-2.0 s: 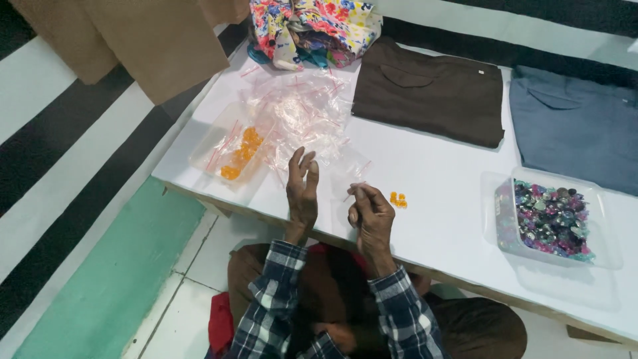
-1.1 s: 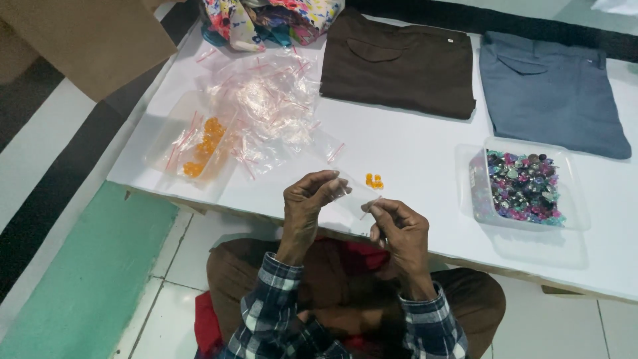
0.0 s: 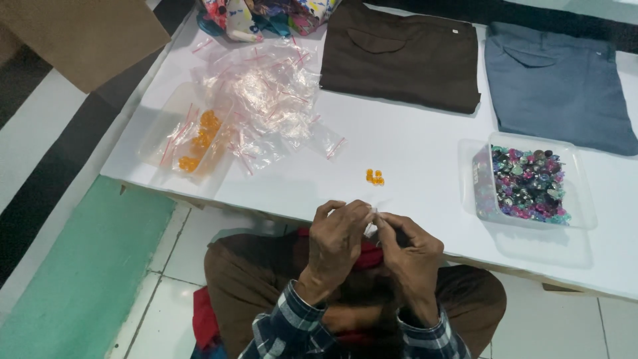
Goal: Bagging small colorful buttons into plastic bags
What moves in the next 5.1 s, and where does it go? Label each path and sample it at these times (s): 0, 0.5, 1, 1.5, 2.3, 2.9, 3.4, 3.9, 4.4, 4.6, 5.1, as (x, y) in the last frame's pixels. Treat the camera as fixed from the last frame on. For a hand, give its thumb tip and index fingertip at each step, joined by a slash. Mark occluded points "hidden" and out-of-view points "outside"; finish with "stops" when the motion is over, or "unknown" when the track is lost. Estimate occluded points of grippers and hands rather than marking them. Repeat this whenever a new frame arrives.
small clear zip bag: (371, 217) (365, 198) (348, 204) (346, 197) (358, 204) (360, 201) (351, 193) (340, 171) (359, 173) (360, 169) (360, 167)
small orange button: hidden hidden hidden hidden hidden hidden hidden (379, 177) (382, 176) (393, 174) (373, 170)
left hand: (366, 214)/(372, 213) (356, 219)/(367, 199) (351, 221)/(348, 215) (346, 212)/(345, 200) (354, 207)/(354, 205) (360, 207)/(354, 211) (344, 200)/(344, 201) (329, 173)/(335, 173) (348, 169)/(356, 170) (348, 164)/(357, 164) (351, 165)/(360, 164)
right hand: (381, 221)/(377, 216) (372, 222)/(367, 208) (357, 226)/(354, 212) (359, 211)/(363, 199) (369, 208)/(366, 201) (368, 209)/(376, 198) (357, 202)/(363, 192) (387, 182)/(386, 168) (385, 184)/(381, 178) (390, 179)/(390, 170) (366, 174)/(362, 175)

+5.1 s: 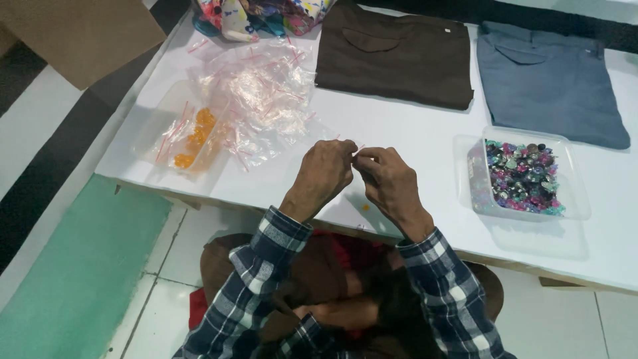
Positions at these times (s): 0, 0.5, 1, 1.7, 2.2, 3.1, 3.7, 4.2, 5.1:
small clear zip bag: (355, 160) (348, 160) (357, 163) (350, 159) (343, 157) (346, 160) (354, 169) (347, 169) (344, 167)
small orange button: (368, 162) (345, 157) (356, 165) hidden hidden hidden hidden hidden hidden
small orange button: (365, 167) (365, 167) hidden hidden hidden (373, 173) (357, 158) (351, 156) (343, 153)
left hand: (346, 157)/(355, 156) (337, 150)/(347, 150) (349, 155)/(358, 155) (341, 153)/(348, 154) (330, 150)/(340, 152) (335, 155)/(345, 151) (347, 158)/(359, 159) (345, 158)/(354, 155) (336, 153)/(343, 149)
right hand: (361, 166)/(356, 167) (362, 207)/(359, 202) (365, 164)/(365, 150) (356, 167)/(349, 161) (369, 184)/(362, 174) (372, 178)/(370, 168) (361, 160)/(357, 150) (353, 162)/(350, 156) (361, 169)/(361, 162)

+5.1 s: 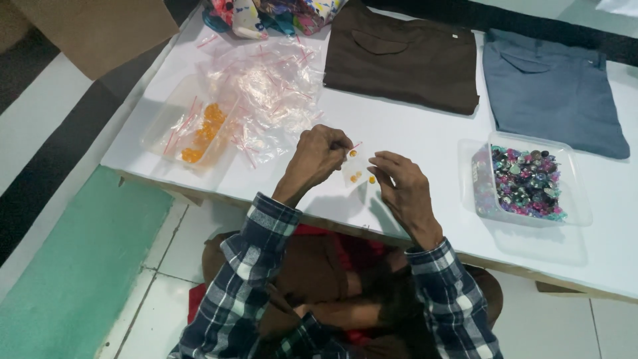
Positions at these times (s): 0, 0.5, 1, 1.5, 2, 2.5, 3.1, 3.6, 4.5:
small clear zip bag: (353, 167) (355, 167) (359, 168) (357, 178) (362, 180) (371, 175) (361, 181) (353, 184) (221, 112)
small orange button: (372, 179) (375, 177) (367, 173) (359, 169) (361, 177) hidden hidden hidden hidden
left hand: (346, 152)/(353, 149) (344, 150)/(352, 149) (352, 160)/(362, 160) (352, 163)/(361, 164) (356, 162)/(364, 165) (369, 166)/(370, 159) (375, 174)/(375, 165) (364, 174)/(366, 167) (208, 103)/(184, 88)
right hand: (370, 169)/(370, 162) (378, 180)/(376, 172) (361, 167)/(370, 168) (368, 181)/(364, 169) (373, 176)/(364, 173) (381, 173)/(400, 139) (377, 168)/(374, 162) (364, 171)/(362, 168) (224, 103)/(229, 91)

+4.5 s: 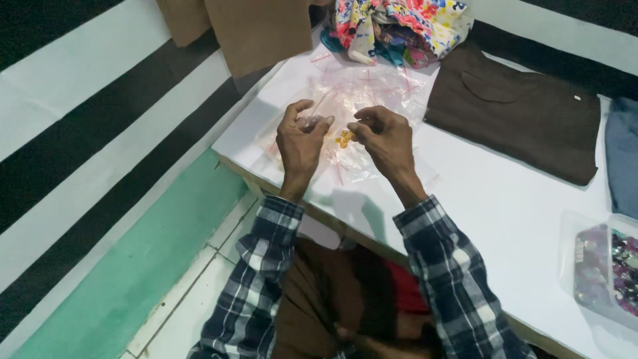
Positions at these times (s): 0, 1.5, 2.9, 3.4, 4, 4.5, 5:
small clear zip bag: (342, 132) (325, 135) (324, 138) (331, 150) stops
left hand: (331, 120)/(314, 103) (323, 144)/(326, 134) (323, 142)/(323, 131) (341, 129)/(340, 127) (426, 156)/(425, 151) (595, 236)/(604, 228) (617, 255)/(629, 257)
right hand: (350, 125)/(356, 115) (334, 139)/(328, 140) (334, 141)/(329, 138) (350, 133)/(351, 122) (433, 168)/(431, 159) (618, 224)/(616, 213) outside

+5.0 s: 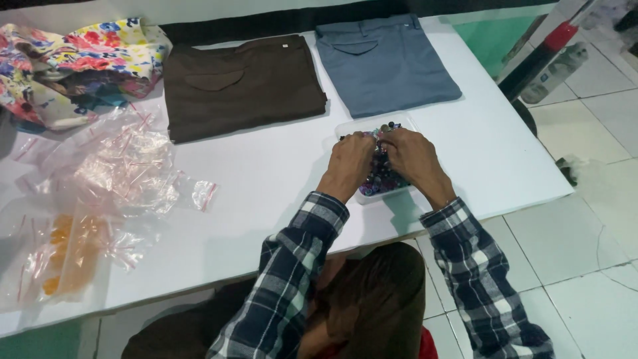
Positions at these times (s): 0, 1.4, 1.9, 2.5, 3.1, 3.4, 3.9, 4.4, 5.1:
left hand: (359, 154)/(364, 151) (373, 152)/(378, 146) (372, 159)/(380, 138) (371, 158)/(378, 153) (373, 156)/(379, 150) (370, 143)/(376, 132) (366, 148)/(372, 143) (366, 149)/(374, 144) (367, 140)/(373, 130)
right hand: (388, 145)/(381, 139) (393, 145)/(389, 134) (387, 154)/(381, 137) (394, 153)/(389, 142) (394, 154)/(387, 148) (389, 163)/(384, 158) (388, 156)/(387, 149) (386, 158)/(383, 149) (362, 170)/(368, 166)

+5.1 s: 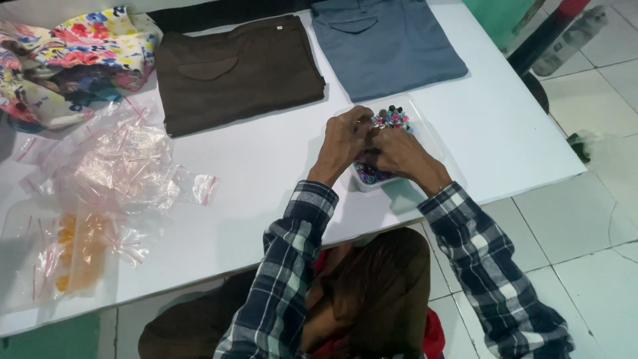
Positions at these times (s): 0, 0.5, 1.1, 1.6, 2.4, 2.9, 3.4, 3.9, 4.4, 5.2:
bunch of small pink buttons: hidden hidden hidden hidden hidden (281, 158) (251, 166) (249, 163) (250, 162) (258, 162)
left hand: (367, 126)/(374, 115) (370, 136)/(378, 121) (354, 138)/(364, 127) (355, 134)/(363, 129) (372, 128)/(370, 117) (290, 159)/(282, 153) (256, 171)/(254, 164) (253, 171)/(249, 156) (249, 169)/(250, 156) (257, 170)/(251, 155)
right hand: (363, 158)/(370, 153) (383, 140)/(382, 127) (395, 129)/(386, 123) (382, 122)/(377, 116) (371, 115)/(370, 119) (285, 149)/(284, 147) (259, 168)/(255, 159) (256, 168)/(250, 153) (255, 167)/(248, 154) (262, 166)/(256, 150)

